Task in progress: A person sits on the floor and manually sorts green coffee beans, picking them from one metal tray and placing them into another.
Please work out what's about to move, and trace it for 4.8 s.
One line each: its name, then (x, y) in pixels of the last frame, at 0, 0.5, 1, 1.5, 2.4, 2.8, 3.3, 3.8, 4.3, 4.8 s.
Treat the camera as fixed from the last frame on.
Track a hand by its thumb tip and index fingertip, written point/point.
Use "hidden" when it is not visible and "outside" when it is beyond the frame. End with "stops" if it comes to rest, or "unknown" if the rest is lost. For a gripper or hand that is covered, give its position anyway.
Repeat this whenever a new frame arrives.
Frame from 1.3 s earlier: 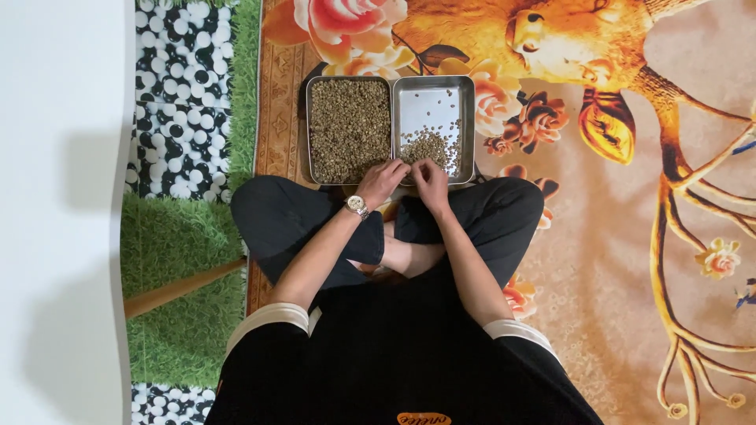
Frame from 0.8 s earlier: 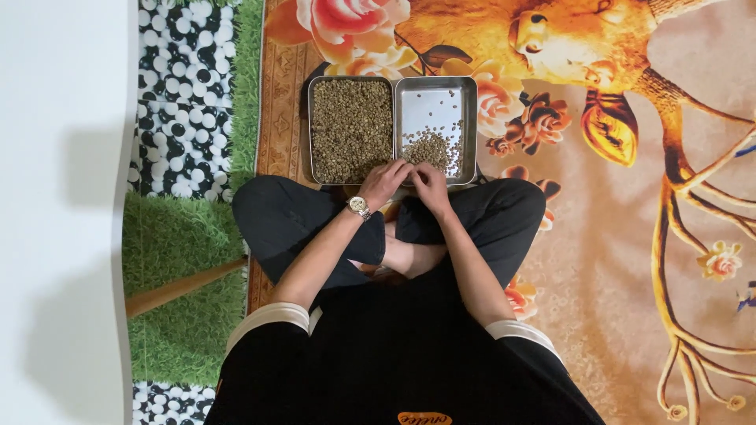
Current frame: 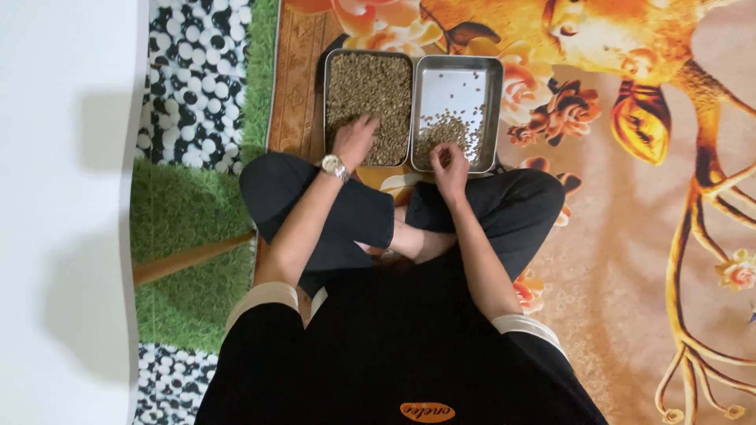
left hand: (377, 136)/(378, 120) (363, 121)/(368, 109) (355, 118)/(360, 108) (361, 117)/(360, 106) (360, 116)/(359, 109) (361, 115)/(359, 109) (422, 166)/(415, 162) (423, 159)/(413, 155) (421, 161)/(415, 153) (360, 107)/(357, 95)
right hand: (433, 152)/(436, 151) (432, 153)/(433, 150) (433, 154)/(434, 151) (432, 154)/(433, 152) (433, 154)/(434, 152) (433, 154)/(434, 152) (422, 160)/(420, 162) (424, 156)/(432, 151) (420, 162)/(423, 162) (429, 156)/(433, 154)

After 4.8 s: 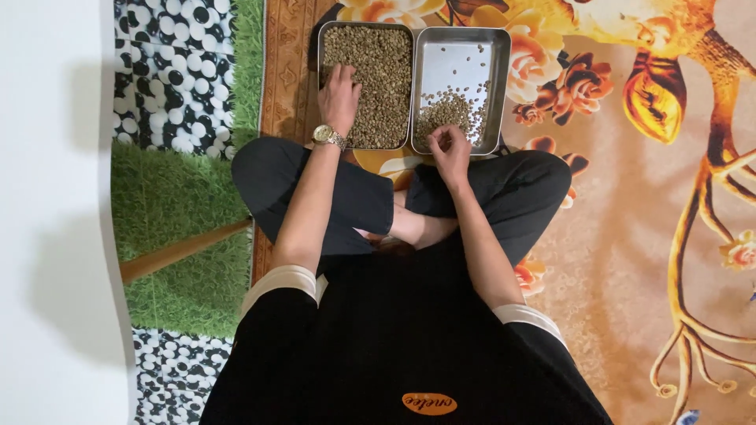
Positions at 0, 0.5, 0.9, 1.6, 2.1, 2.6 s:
green coffee bean: hidden hidden hidden hidden (423, 139) (440, 133)
left hand: (357, 85)/(353, 72) (358, 81)/(353, 79) (358, 80)/(352, 84) (362, 83)/(357, 87) (420, 141)/(415, 136) (418, 139)/(412, 137)

